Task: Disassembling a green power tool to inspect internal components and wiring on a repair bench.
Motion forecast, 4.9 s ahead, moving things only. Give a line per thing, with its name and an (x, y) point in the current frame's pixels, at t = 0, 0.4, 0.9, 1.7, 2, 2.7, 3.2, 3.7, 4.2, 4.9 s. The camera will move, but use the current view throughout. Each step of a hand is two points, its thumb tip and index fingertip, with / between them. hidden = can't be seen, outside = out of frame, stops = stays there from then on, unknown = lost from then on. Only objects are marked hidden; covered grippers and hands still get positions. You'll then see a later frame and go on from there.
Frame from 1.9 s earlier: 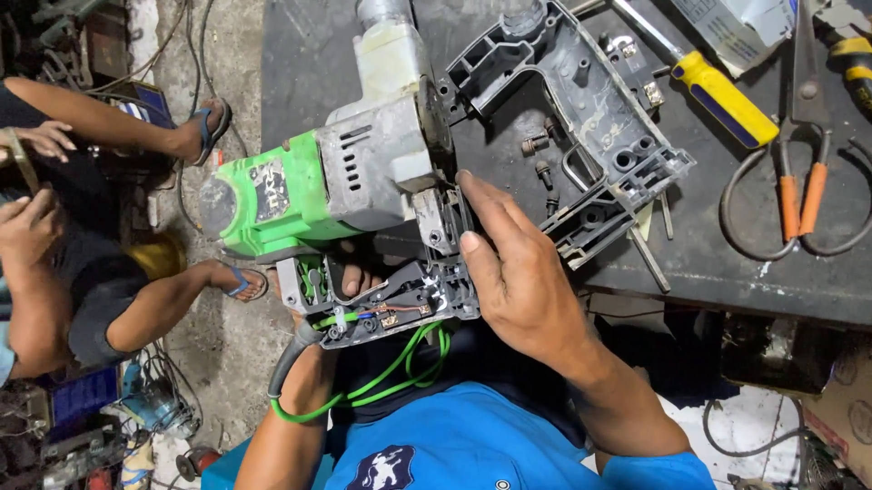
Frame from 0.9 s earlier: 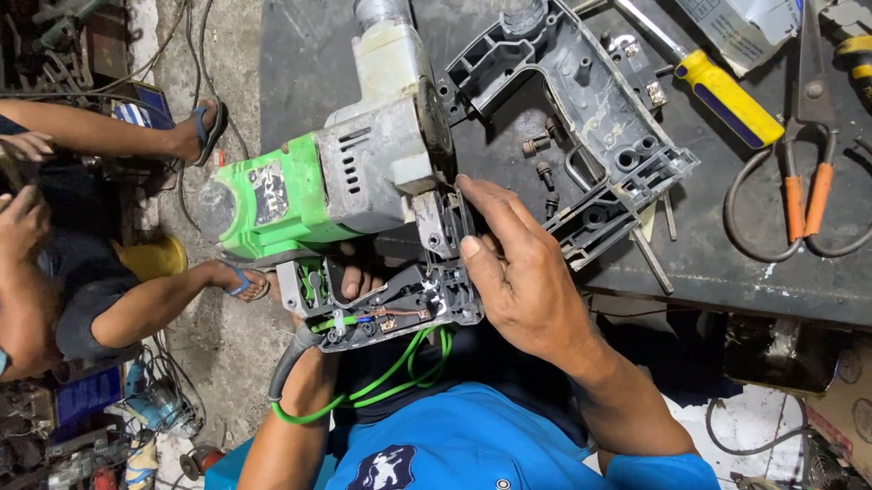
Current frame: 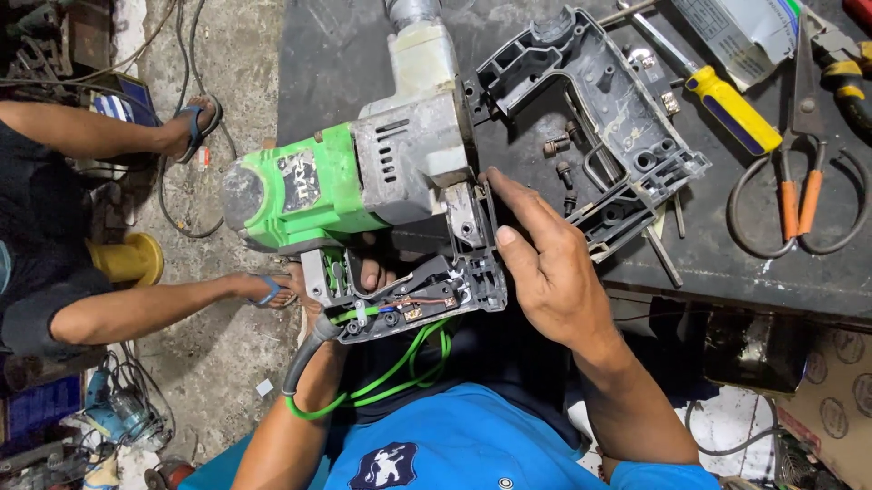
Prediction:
green and grey rotary hammer with open handle: (379, 182) (375, 185) (372, 184) (371, 187) (371, 186) (380, 188) (387, 188) (385, 199) (374, 209) (381, 209)
left hand: (306, 274)/(363, 258) (312, 266)/(369, 252) (322, 266)/(382, 253) (325, 263)/(386, 249) (326, 263)/(387, 249) (328, 265)/(389, 249) (322, 253)/(402, 229) (304, 276)/(387, 259) (277, 275)/(379, 283) (288, 283)/(383, 286)
right hand: (503, 228)/(496, 173) (506, 230)/(497, 176) (517, 235)/(506, 179) (516, 238)/(506, 182) (515, 239)/(505, 183) (509, 240)/(506, 183) (494, 243)/(492, 183) (476, 254)/(464, 194) (465, 252)/(456, 208) (466, 250)/(459, 207)

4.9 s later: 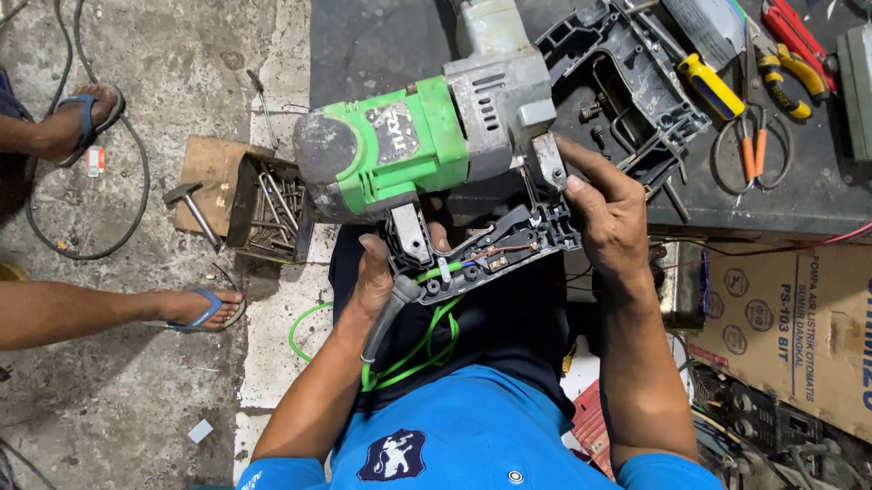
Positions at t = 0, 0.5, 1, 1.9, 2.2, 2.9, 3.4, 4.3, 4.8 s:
left hand: (378, 228)/(454, 234) (368, 227)/(435, 220) (368, 222)/(427, 223) (371, 228)/(431, 223) (370, 231)/(432, 224) (360, 242)/(435, 233) (365, 224)/(431, 216) (362, 234)/(429, 221) (376, 224)/(416, 200)
right hand: (566, 176)/(554, 140) (562, 176)/(552, 142) (561, 176)/(557, 139) (565, 180)/(560, 156) (562, 187)/(558, 165) (566, 189)/(561, 163) (571, 193)/(558, 161) (536, 173)/(561, 172) (518, 181)/(548, 169)

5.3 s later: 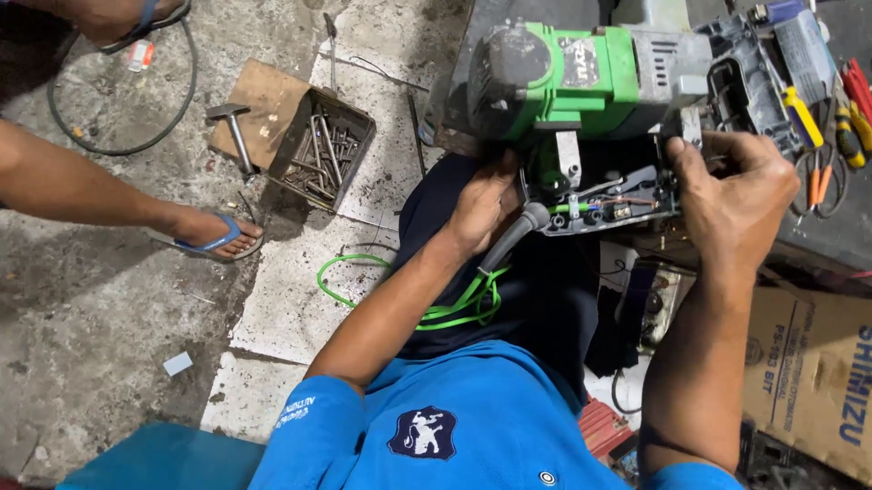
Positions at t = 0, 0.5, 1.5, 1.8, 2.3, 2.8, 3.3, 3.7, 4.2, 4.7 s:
green and grey rotary hammer with open handle: (629, 103) (622, 97) (573, 83) (573, 82) (583, 83) (597, 89) (603, 90) (616, 93) (623, 89) (636, 96)
left hand: (508, 160)/(530, 147) (518, 149)/(535, 144) (500, 130)/(522, 127) (499, 126)/(519, 123) (505, 131)/(521, 133) (510, 138)/(525, 135) (532, 160)/(530, 150) (535, 168)/(531, 145) (531, 160)/(540, 134) (530, 157)/(545, 142)
right hand: (672, 135)/(698, 135) (593, 186)/(623, 166) (471, 226)/(521, 182) (475, 217)/(519, 176) (479, 224)/(522, 173) (475, 223)/(522, 181) (480, 225)/(525, 186) (508, 227)/(560, 172) (711, 157)/(709, 146) (713, 164)/(701, 145)

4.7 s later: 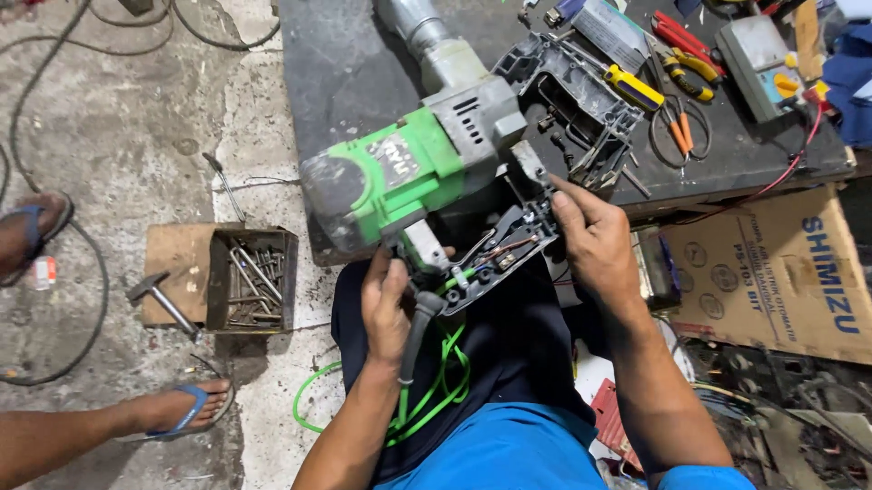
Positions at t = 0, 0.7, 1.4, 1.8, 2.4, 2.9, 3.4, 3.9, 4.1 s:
left hand: (397, 260)/(410, 231) (395, 261)/(427, 240) (395, 258)/(429, 242) (398, 258)/(433, 237) (398, 261)/(421, 230) (391, 256)/(409, 222) (394, 258)/(412, 230) stops
right hand: (558, 194)/(544, 176) (580, 184)/(559, 167) (587, 184)/(568, 163) (576, 174)/(564, 164) (561, 180)/(551, 167) (557, 183)/(543, 173) (537, 183)/(544, 163) (521, 177)/(537, 171) (519, 177)/(535, 169)

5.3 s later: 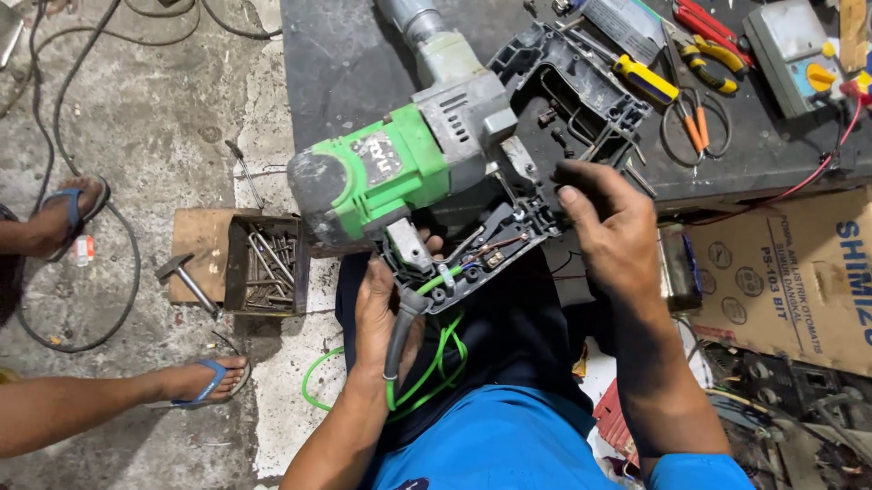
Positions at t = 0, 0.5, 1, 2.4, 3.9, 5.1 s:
left hand: (377, 260)/(401, 230) (374, 267)/(409, 241) (372, 266)/(403, 242) (380, 264)/(408, 234) (387, 269)/(417, 248) (409, 266)/(440, 251)
right hand: (560, 188)/(555, 164) (566, 186)/(545, 168) (584, 180)/(555, 161) (535, 182)/(535, 157) (558, 193)/(556, 161) (574, 194)/(567, 165)

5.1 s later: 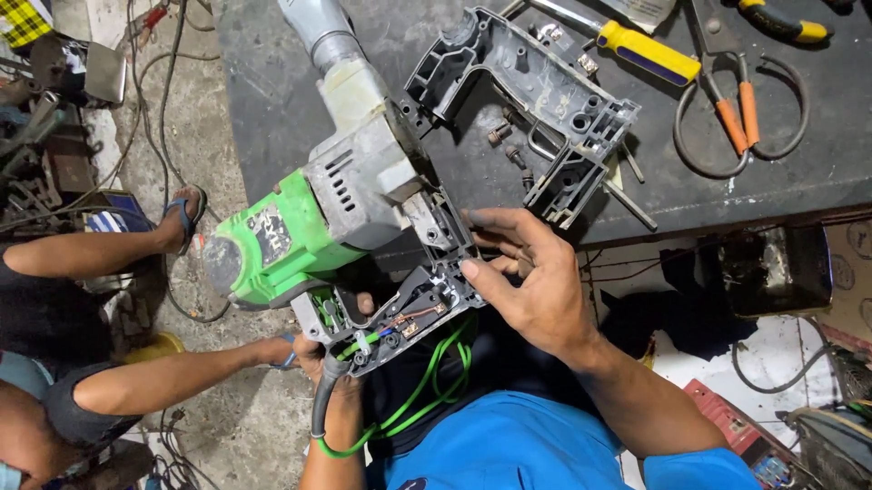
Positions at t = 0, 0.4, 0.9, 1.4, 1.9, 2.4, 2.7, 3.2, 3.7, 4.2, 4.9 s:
green and grey rotary hammer with open handle: (349, 226) (347, 226) (344, 222) (347, 225) (339, 228) (325, 232) (329, 231) (327, 233) (318, 240) (320, 241) (309, 249)
left hand: (326, 324)/(371, 298) (326, 317)/(372, 289) (308, 319)/(358, 290) (301, 332)/(352, 303) (287, 339)/(352, 305) (267, 346)/(345, 300) (275, 346)/(347, 297) (270, 347)/(348, 299) (260, 359)/(339, 310) (260, 363)/(338, 311) (256, 371)/(335, 324)
right hand: (464, 264)/(474, 215) (467, 258)/(475, 213) (458, 261)/(456, 224) (451, 266)/(449, 226) (420, 274)/(429, 236) (405, 270)/(412, 249) (403, 269)/(415, 247) (407, 273)/(421, 245) (393, 262)/(414, 248) (402, 259)/(420, 248) (390, 271)/(411, 258)

